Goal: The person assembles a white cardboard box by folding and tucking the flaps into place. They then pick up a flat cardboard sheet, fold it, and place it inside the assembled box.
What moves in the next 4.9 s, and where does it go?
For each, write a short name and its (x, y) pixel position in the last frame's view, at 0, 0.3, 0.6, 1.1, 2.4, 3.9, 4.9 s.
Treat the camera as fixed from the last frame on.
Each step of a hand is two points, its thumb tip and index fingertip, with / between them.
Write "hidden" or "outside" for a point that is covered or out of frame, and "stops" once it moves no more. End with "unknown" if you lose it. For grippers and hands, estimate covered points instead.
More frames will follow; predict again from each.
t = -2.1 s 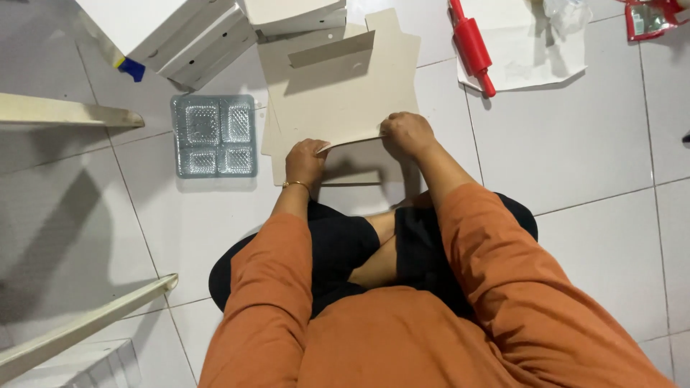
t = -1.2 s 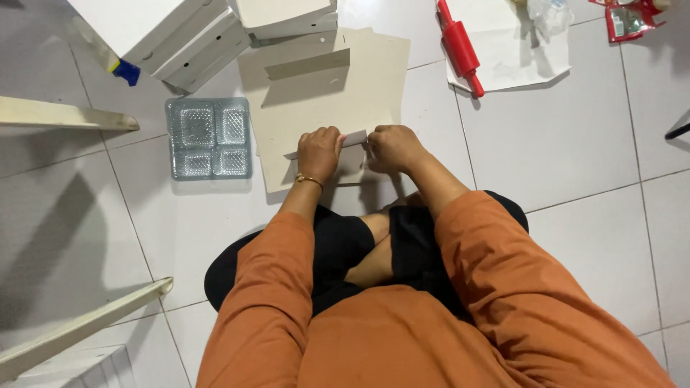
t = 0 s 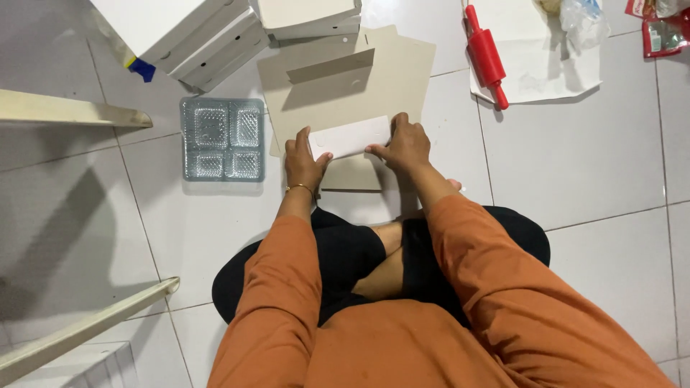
white and beige cardboard box blank: (339, 108) (336, 106) (335, 107) (335, 105) (330, 114) (350, 118) (341, 111)
left hand: (329, 155)/(307, 129) (340, 156)/(302, 123) (342, 155)/(299, 123) (333, 156)/(293, 118) (347, 173)/(349, 121) (300, 163)/(301, 162) (322, 177)/(324, 161)
right hand: (368, 149)/(395, 127) (369, 147)/(397, 124) (366, 148)/(394, 122) (355, 152)/(394, 108) (390, 154)/(405, 133) (407, 118)/(418, 110) (379, 178)/(370, 147)

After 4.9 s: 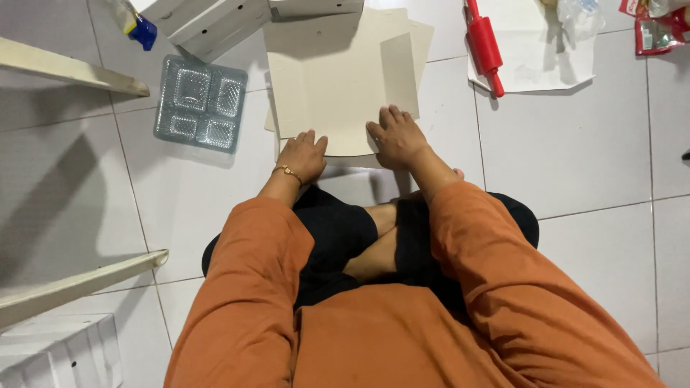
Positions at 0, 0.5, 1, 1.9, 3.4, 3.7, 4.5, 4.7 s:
white and beige cardboard box blank: (343, 88) (344, 79) (346, 80) (342, 81) (355, 97) (344, 106) (352, 100) (349, 96)
left hand: (320, 156)/(323, 141) (317, 134)/(316, 132) (319, 126)/(308, 98) (317, 155)/(308, 125) (328, 131)/(347, 110) (293, 132)/(309, 134) (335, 145)/(340, 137) (328, 144)/(332, 143)
right hand: (377, 158)/(370, 126) (382, 126)/(386, 121) (376, 114)/(398, 83) (363, 151)/(380, 116) (395, 106)/(462, 65) (423, 86)/(429, 96) (362, 154)/(358, 142) (378, 148)/(377, 133)

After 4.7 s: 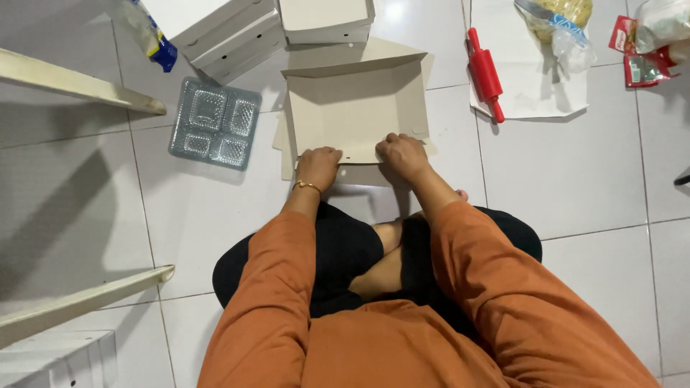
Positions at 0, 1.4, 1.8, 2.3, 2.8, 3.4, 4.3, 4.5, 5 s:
white and beige cardboard box blank: (357, 116) (349, 104) (349, 101) (348, 103) (346, 101) (361, 86) (371, 146) (366, 158) (372, 170)
left hand: (335, 161)/(338, 160) (355, 167)/(354, 140) (340, 174)/(327, 145) (335, 176)/(322, 144) (348, 146)/(340, 109) (368, 111)/(368, 115) (352, 121)/(332, 85) (364, 124)/(355, 86) (371, 114)/(365, 121)
right hand: (384, 166)/(383, 152) (358, 166)/(357, 141) (366, 161)/(380, 133) (373, 159)/(394, 128) (398, 133)/(427, 98) (412, 78)/(455, 48) (382, 120)/(368, 107) (372, 127)/(363, 120) (379, 124)/(379, 122)

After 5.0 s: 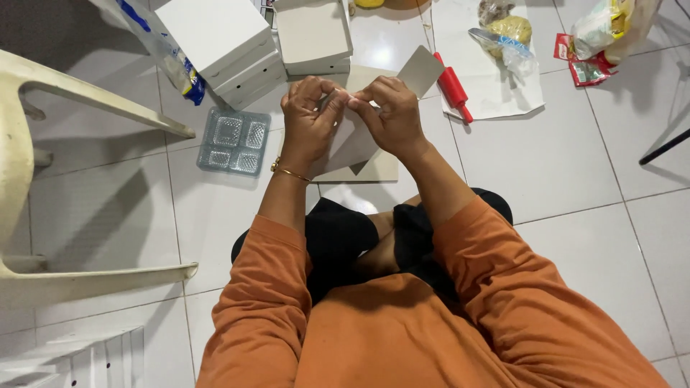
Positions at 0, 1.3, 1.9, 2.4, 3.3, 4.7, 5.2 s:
white and beige cardboard box blank: (350, 135) (352, 114) (335, 126) (331, 145) (342, 144) (340, 123) (359, 118)
left hand: (344, 91)/(342, 99) (325, 109)/(279, 77) (340, 109)/(296, 74) (341, 114)/(318, 83) (345, 111)/(340, 92) (338, 102)/(327, 73) (268, 110)/(283, 92)
right hand: (351, 99)/(352, 100) (421, 59)/(417, 74) (352, 91)/(350, 94) (358, 81)/(360, 63) (357, 91)/(360, 74) (353, 68)/(360, 77) (429, 14)/(427, 22)

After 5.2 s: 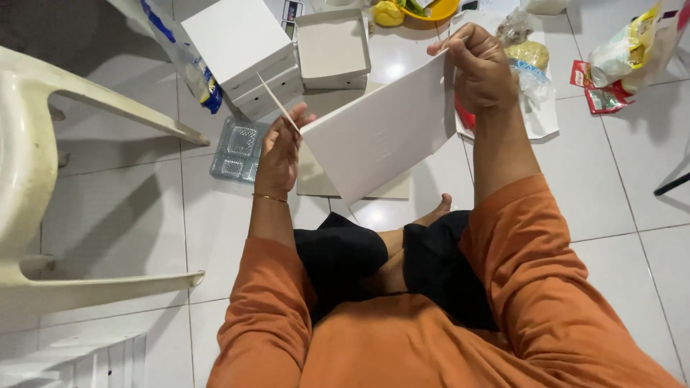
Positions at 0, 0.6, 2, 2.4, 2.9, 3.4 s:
white and beige cardboard box blank: (377, 138) (347, 121) (352, 125) (350, 131) (356, 148) (363, 151)
left hand: (287, 126)/(302, 108) (343, 112)/(341, 122) (286, 136)/(252, 122) (296, 130)/(303, 154) (322, 115)/(265, 94) (354, 132)/(345, 109)
right hand: (454, 40)/(451, 48) (352, 111)/(359, 80) (435, 81)/(429, 97) (415, 99)/(423, 81) (357, 122)/(358, 124) (364, 117)/(365, 121)

